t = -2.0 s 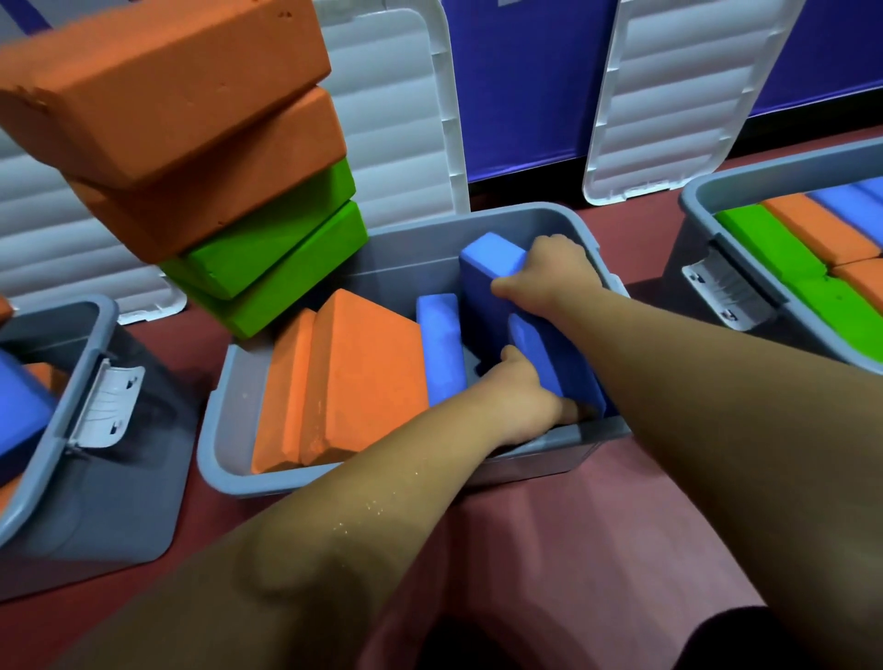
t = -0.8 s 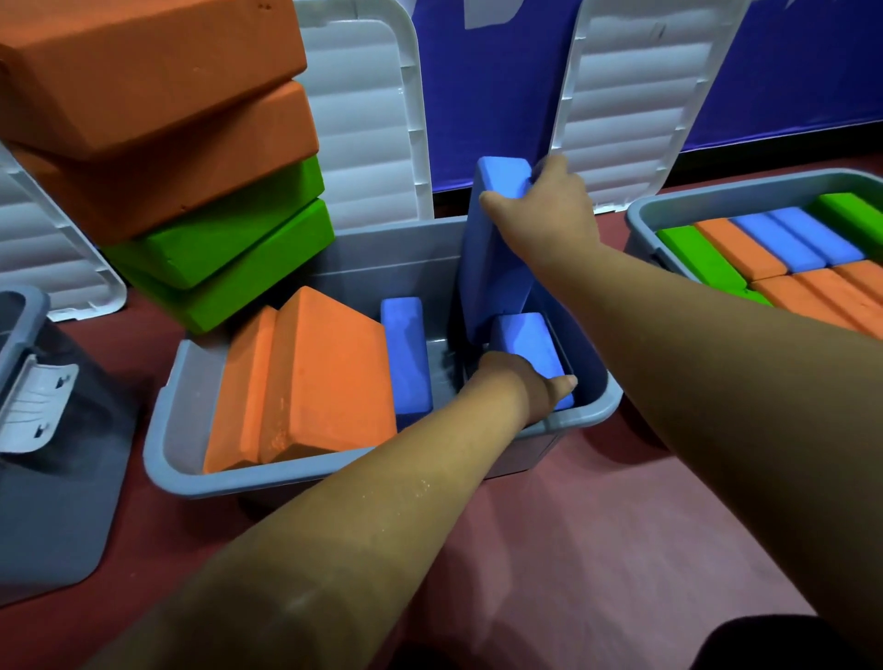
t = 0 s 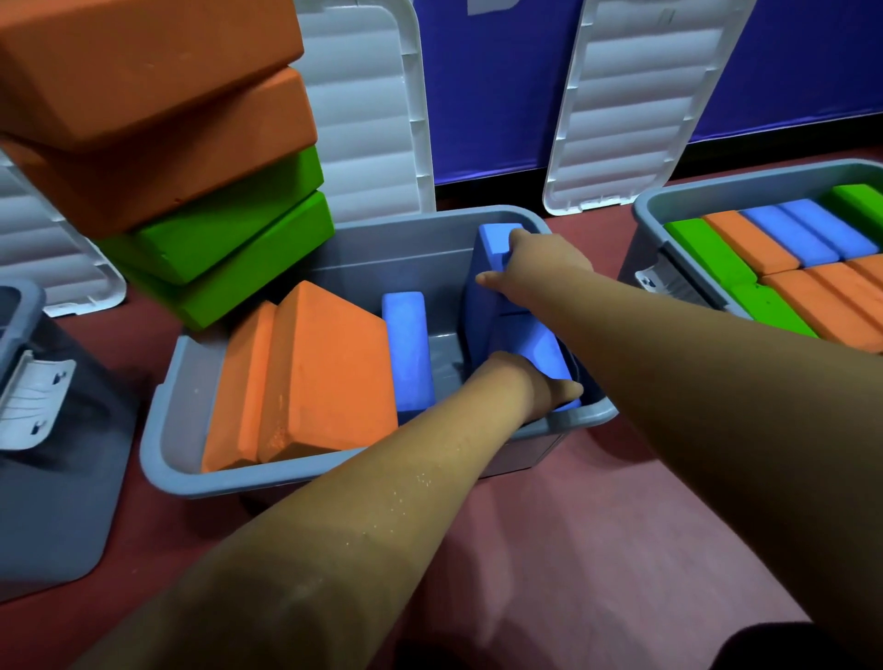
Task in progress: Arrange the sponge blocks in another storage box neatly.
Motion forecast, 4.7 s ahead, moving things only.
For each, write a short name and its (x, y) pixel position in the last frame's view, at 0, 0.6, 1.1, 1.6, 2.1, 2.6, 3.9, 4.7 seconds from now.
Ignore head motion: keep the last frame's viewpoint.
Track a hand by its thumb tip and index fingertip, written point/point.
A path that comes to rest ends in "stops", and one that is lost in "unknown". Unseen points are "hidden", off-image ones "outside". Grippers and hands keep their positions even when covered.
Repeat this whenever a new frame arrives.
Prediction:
blue sponge block: (493, 269) (486, 267) (484, 270) (468, 278) (460, 278) stops
blue sponge block: (535, 351) (529, 364) (528, 358) (515, 380) stops
orange sponge block: (333, 370) (333, 370) (333, 370) (333, 370) (319, 368) (321, 350) (461, 340) (460, 383)
left hand: (580, 391)/(525, 403) (533, 357)/(492, 367) (534, 364)/(492, 285) (450, 344)/(424, 318) (320, 378)/(265, 345) (359, 396)/(303, 321) (400, 405)/(423, 356) (418, 410)/(419, 365)
right hand: (482, 274)/(521, 250) (528, 277)/(524, 269) (519, 290)/(515, 283) (511, 297)/(510, 277) (388, 334)/(404, 345) (312, 232)/(370, 296) (445, 273)/(487, 257) (414, 377)/(440, 308)

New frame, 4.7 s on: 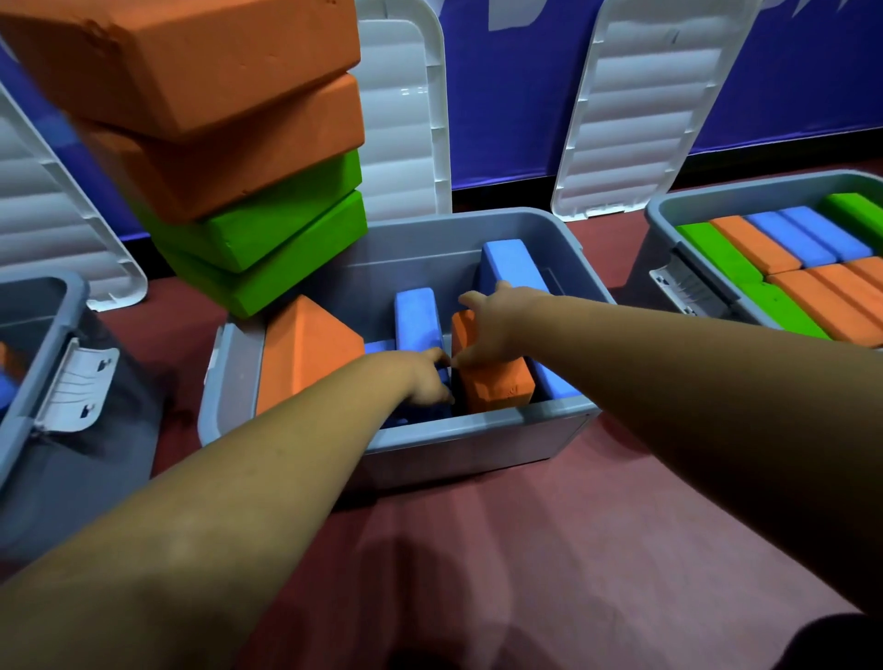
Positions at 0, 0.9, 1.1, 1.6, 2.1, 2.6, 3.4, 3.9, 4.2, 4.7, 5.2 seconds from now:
blue sponge block: (418, 325) (430, 324) (439, 248) (509, 166) (488, 219) (481, 258) (455, 282) stops
orange sponge block: (304, 351) (304, 351) (304, 351) (304, 351) (304, 351) (304, 351) (304, 351) (307, 374) (329, 378) (398, 373) (413, 378)
left hand: (449, 399)/(446, 357) (452, 258)/(432, 250) (458, 200)/(414, 164) (488, 195)/(462, 117) (479, 219)/(475, 208) (481, 275)/(478, 297) (404, 325)/(402, 344) (304, 397)/(319, 384) (330, 417)/(356, 394) (350, 398)/(343, 394) (384, 372)/(408, 356)
right hand: (451, 364)/(471, 301) (476, 314)/(459, 297) (469, 238)/(465, 260) (537, 127)/(513, 181) (498, 185)/(491, 191) (481, 245)/(505, 245) (475, 286)/(491, 256) (311, 329)/(347, 347) (326, 337)/(357, 268) (376, 300)/(417, 258) (403, 340)/(426, 316)

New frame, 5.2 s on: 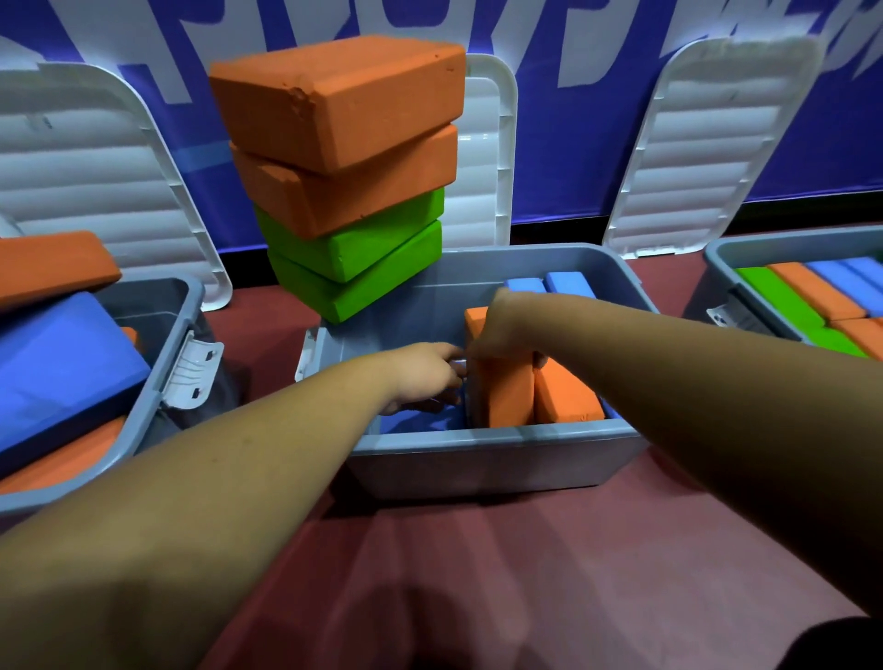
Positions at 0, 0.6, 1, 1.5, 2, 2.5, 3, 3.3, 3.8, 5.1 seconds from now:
blue sponge block: (421, 419) (421, 419) (421, 419) (421, 419) (421, 419) (403, 400) (391, 399) (379, 388) (414, 327) (482, 294)
left hand: (455, 380)/(477, 368) (505, 378)/(492, 355) (522, 386)/(510, 397) (519, 388)/(512, 406) (381, 347)/(384, 355) (355, 379)/(364, 386) (353, 380)/(357, 389) (354, 384)/(356, 393) (397, 374)/(394, 353) (491, 369)/(492, 377)
right hand: (477, 352)/(497, 333) (527, 345)/(523, 335) (493, 341)/(492, 332) (493, 342)/(498, 340) (449, 332)/(463, 339) (415, 396)/(425, 375) (394, 375)/(415, 352) (385, 370)/(408, 337) (444, 269)/(461, 275) (501, 289)/(494, 287)

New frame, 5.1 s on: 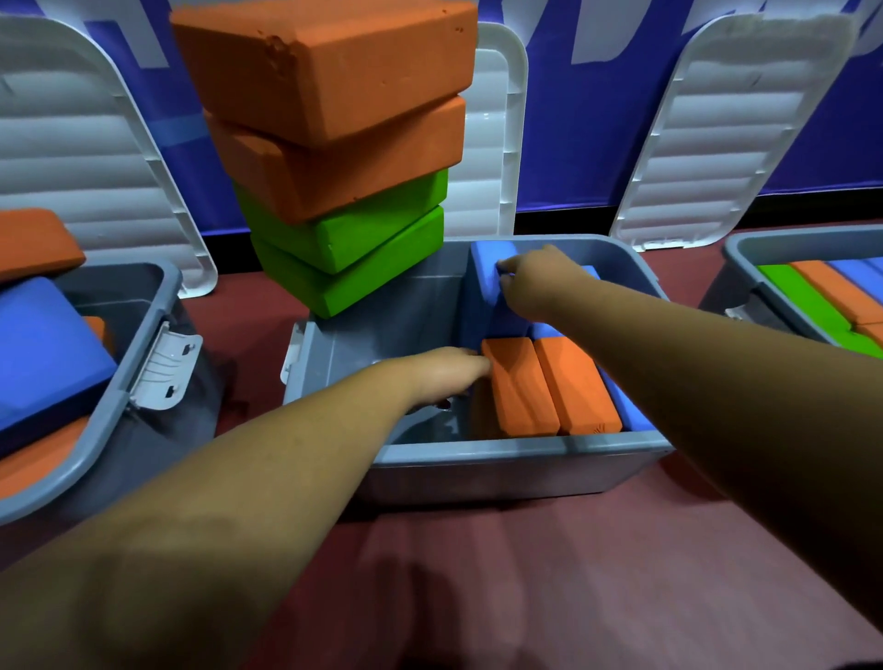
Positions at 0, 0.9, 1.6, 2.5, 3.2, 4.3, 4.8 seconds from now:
blue sponge block: (491, 290) (462, 297) stops
pair of orange sponge blocks: (331, 108) (331, 108) (333, 95) (589, 243) (576, 284) (582, 267) (582, 267)
pair of green sponge blocks: (345, 249) (345, 249) (345, 249) (345, 249) (345, 249) (323, 210) (351, 264)
left hand: (497, 371)/(497, 379) (434, 305)/(439, 316) (221, 52)/(263, 120) (528, 201)/(515, 239) (422, 206)/(436, 223) (272, 204)/(298, 241) (329, 184)/(293, 218)
right hand: (508, 283)/(500, 280) (506, 272)/(511, 288) (474, 25)/(475, 68) (682, 199)/(660, 244) (555, 195)/(570, 197) (297, 215)/(370, 194) (361, 199)/(407, 195)

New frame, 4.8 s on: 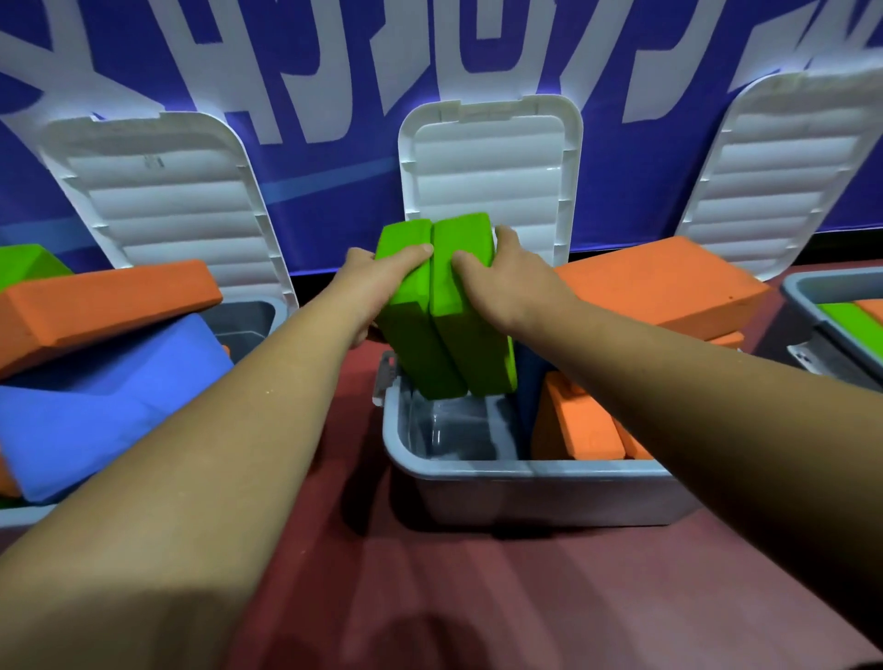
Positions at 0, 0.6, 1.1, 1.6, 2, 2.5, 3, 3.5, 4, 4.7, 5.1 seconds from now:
pair of orange sponge blocks: (660, 294) (660, 294) (660, 294) (660, 294) (660, 294) (660, 294) (660, 294) (650, 317) (637, 299) (511, 279) (518, 281)
pair of green sponge blocks: (444, 304) (496, 416) (498, 422) (499, 420) (494, 421) (494, 422) (497, 426) (494, 415) stops
left hand: (435, 242)/(394, 267) (508, 392)/(453, 351) (494, 421)/(456, 384) (500, 423)/(466, 352) (497, 450)/(469, 360) (494, 457)/(463, 358) (482, 429)/(474, 368) (576, 268)/(564, 309) (576, 275)/(567, 294) (453, 330)/(442, 322) (470, 286)/(477, 286)
right hand: (462, 254)/(493, 248) (527, 413)/(521, 385) (535, 391)/(536, 383) (535, 405)/(525, 388) (501, 403)/(513, 382) (495, 411)/(515, 393) (506, 399)/(521, 403) (702, 223)/(694, 244) (726, 242)/(710, 279) (540, 259)/(557, 234) (524, 257)/(539, 233)

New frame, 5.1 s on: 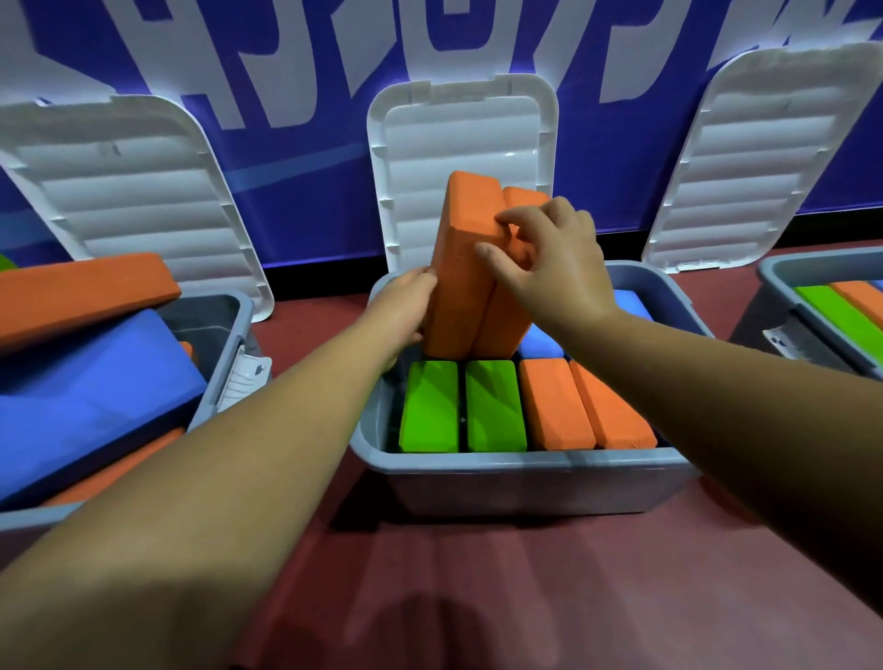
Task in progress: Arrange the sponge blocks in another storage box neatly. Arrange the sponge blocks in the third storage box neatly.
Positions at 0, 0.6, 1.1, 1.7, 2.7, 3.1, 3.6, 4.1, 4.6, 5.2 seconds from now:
pair of orange sponge blocks: (483, 269) (476, 289) (466, 313) (457, 323) (461, 328) (461, 328) (461, 328) (461, 328) hidden hidden
left hand: (436, 276)/(445, 275) (435, 251)/(440, 285) (449, 311)/(424, 284) (424, 357)/(420, 313) (410, 379)/(425, 373) (78, 510)/(123, 493) outside outside outside outside
right hand: (486, 243)/(503, 219) (470, 298)/(476, 252) (484, 306)/(488, 301) (491, 341)/(486, 345) (448, 353)/(445, 359) (287, 385)/(286, 408) outside outside outside outside

